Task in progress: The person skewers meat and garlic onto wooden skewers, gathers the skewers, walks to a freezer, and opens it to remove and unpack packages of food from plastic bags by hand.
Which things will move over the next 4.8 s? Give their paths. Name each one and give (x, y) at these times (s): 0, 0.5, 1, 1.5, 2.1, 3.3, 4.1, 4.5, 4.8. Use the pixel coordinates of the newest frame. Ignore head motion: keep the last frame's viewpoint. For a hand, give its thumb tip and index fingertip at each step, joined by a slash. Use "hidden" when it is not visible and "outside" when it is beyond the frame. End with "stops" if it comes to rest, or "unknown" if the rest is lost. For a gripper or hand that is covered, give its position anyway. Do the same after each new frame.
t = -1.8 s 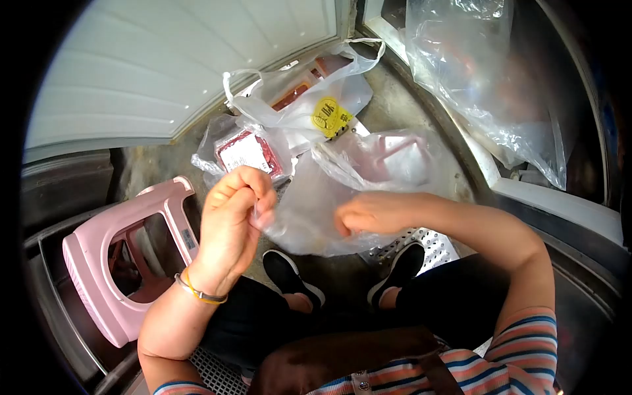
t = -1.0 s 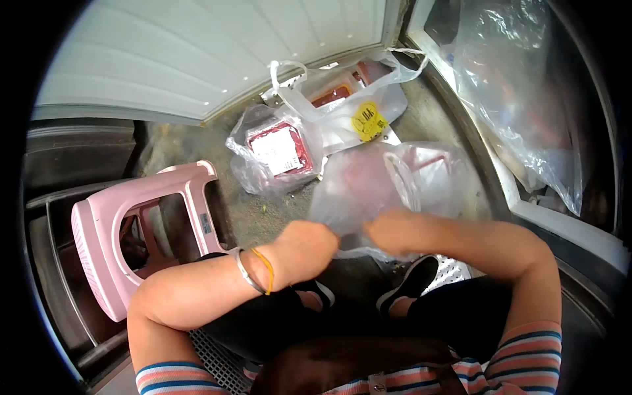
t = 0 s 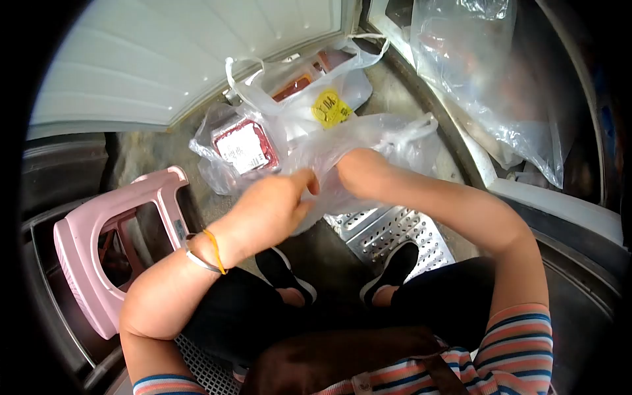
large translucent plastic bag: (360, 158) (377, 158) (376, 162) (365, 177) (378, 159) (376, 183) (367, 183) stops
plastic tray of red meat: (344, 177) (354, 184) (362, 190) (366, 179) (355, 163) (357, 174) (349, 177) stops
plastic tray of red meat: hidden hidden hidden hidden (413, 169) (400, 171) stops
left hand: (307, 204)/(310, 189) (310, 225)/(303, 219) (341, 235)/(348, 226) (353, 202)/(363, 194) (318, 180)/(326, 162) (337, 211)/(343, 206) (329, 220)/(331, 219) (324, 217)/(337, 216) (318, 211)/(323, 209)
right hand: (347, 184)/(348, 180) (334, 203)/(337, 197) (375, 195)/(370, 191) (375, 192)/(364, 159) (403, 184)/(394, 145) (403, 152)/(401, 141) (397, 141)/(396, 139) (404, 146)/(399, 144) (404, 152)/(399, 147)

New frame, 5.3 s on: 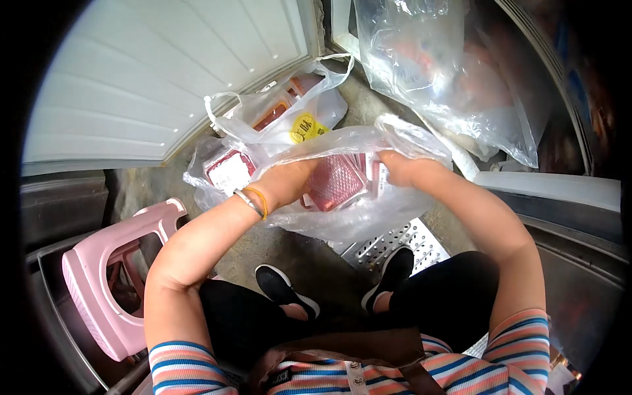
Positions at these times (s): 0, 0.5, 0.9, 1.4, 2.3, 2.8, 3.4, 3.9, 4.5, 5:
large translucent plastic bag: (351, 188) (350, 183) (330, 186) (337, 192) (301, 193) (312, 199) (333, 185) (348, 190) (339, 166) (309, 190)
plastic tray of red meat: (336, 182) (337, 186) (290, 211) stops
plastic tray of red meat: (380, 176) (381, 182) (338, 172) (338, 172) hidden hidden hidden hidden hidden hidden
left hand: (312, 183)/(332, 150) (315, 219)/(328, 197) (280, 255)/(289, 168) (296, 206)/(317, 190) (180, 182)/(162, 152) (240, 271)/(255, 184) (350, 184)/(353, 167) (324, 167)/(333, 161) (305, 130)/(312, 126) (309, 136)/(297, 130)
right hand: (385, 170)/(378, 157) (389, 198)/(383, 179) (408, 214)/(365, 145) (407, 197)/(378, 171) (365, 200)/(353, 172) (382, 162)/(368, 148) (335, 155)/(328, 141) (341, 164)/(334, 155) (320, 139)/(310, 128) (317, 170)/(305, 143)

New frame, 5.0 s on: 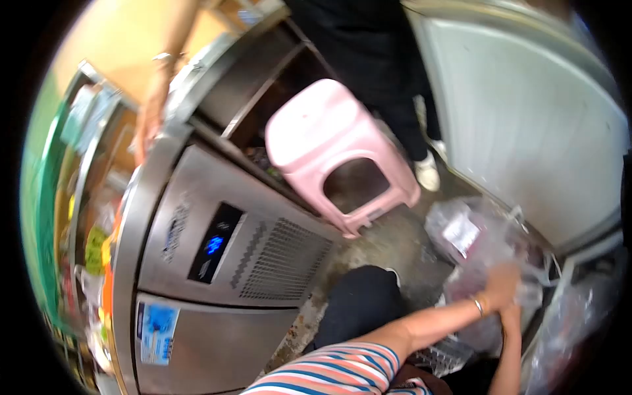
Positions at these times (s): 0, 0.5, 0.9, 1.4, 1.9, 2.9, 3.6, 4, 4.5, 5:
large translucent plastic bag: (479, 296) (483, 292) (483, 300) (478, 299) (474, 298) (477, 307) (482, 321) (487, 313) (476, 315) (467, 320)
left hand: (512, 283)/(513, 274) (514, 308)/(517, 283) (508, 300)/(506, 294) (502, 301)/(503, 300) (503, 300)/(503, 298) (484, 297)/(486, 295) (496, 260)/(498, 267) (507, 283)/(511, 282) (471, 306)/(475, 305) (516, 224)/(510, 206)
right hand: (495, 298)/(505, 281) (517, 294)/(524, 282) (509, 302)/(513, 290) (504, 303)/(511, 293) (504, 302)/(510, 293) (501, 287)/(501, 283) (502, 306)/(499, 309) (514, 304)/(510, 305) (508, 327)/(518, 326) (553, 261)/(555, 269)

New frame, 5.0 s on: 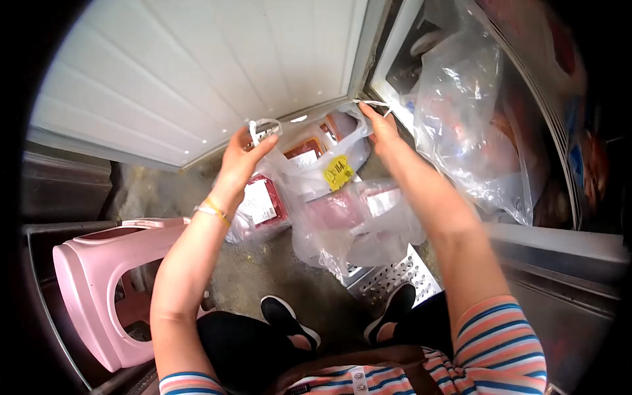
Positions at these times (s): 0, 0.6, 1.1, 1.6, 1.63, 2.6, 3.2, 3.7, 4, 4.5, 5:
large translucent plastic bag: (355, 225) (355, 225) (355, 225) (355, 225) (355, 225) (327, 254) (325, 255) (298, 237) (324, 222) (321, 235) (323, 228)
white plastic bag with yellow logo: (321, 156) (328, 190) (341, 264) (389, 300) (385, 296) (403, 229) (386, 211) (387, 261) (379, 285) (393, 261) (392, 209)
left hand: (271, 140)/(251, 131) (319, 167)/(317, 172) (448, 234)/(422, 246) (366, 291)/(365, 251) (353, 281)/(349, 225) (312, 316)/(304, 312) (308, 307)/(290, 292) (286, 290)/(281, 261) (280, 269)/(283, 268) (299, 310)/(310, 299) (290, 299)/(297, 294)
right hand: (360, 107)/(371, 107) (345, 182)/(345, 152) (306, 257)/(303, 214) (366, 303)/(383, 284) (375, 290)/(392, 274) (450, 191)/(449, 211) (482, 165)/(467, 201) (468, 225)/(462, 256) (410, 282)/(425, 287) (419, 206)/(408, 219) (446, 177)/(423, 177)

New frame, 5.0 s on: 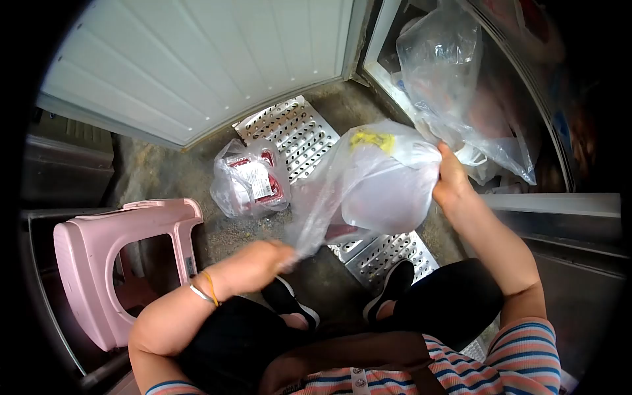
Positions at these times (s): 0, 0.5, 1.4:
large translucent plastic bag: (321, 202) (344, 186) (363, 206)
white plastic bag with yellow logo: (387, 180) (356, 177) hidden
left hand: (288, 260)/(296, 256) (254, 178)/(270, 187) (325, 168)/(321, 185)
right hand: (436, 143)/(415, 144) (346, 200)/(344, 196) (351, 168)/(342, 162)

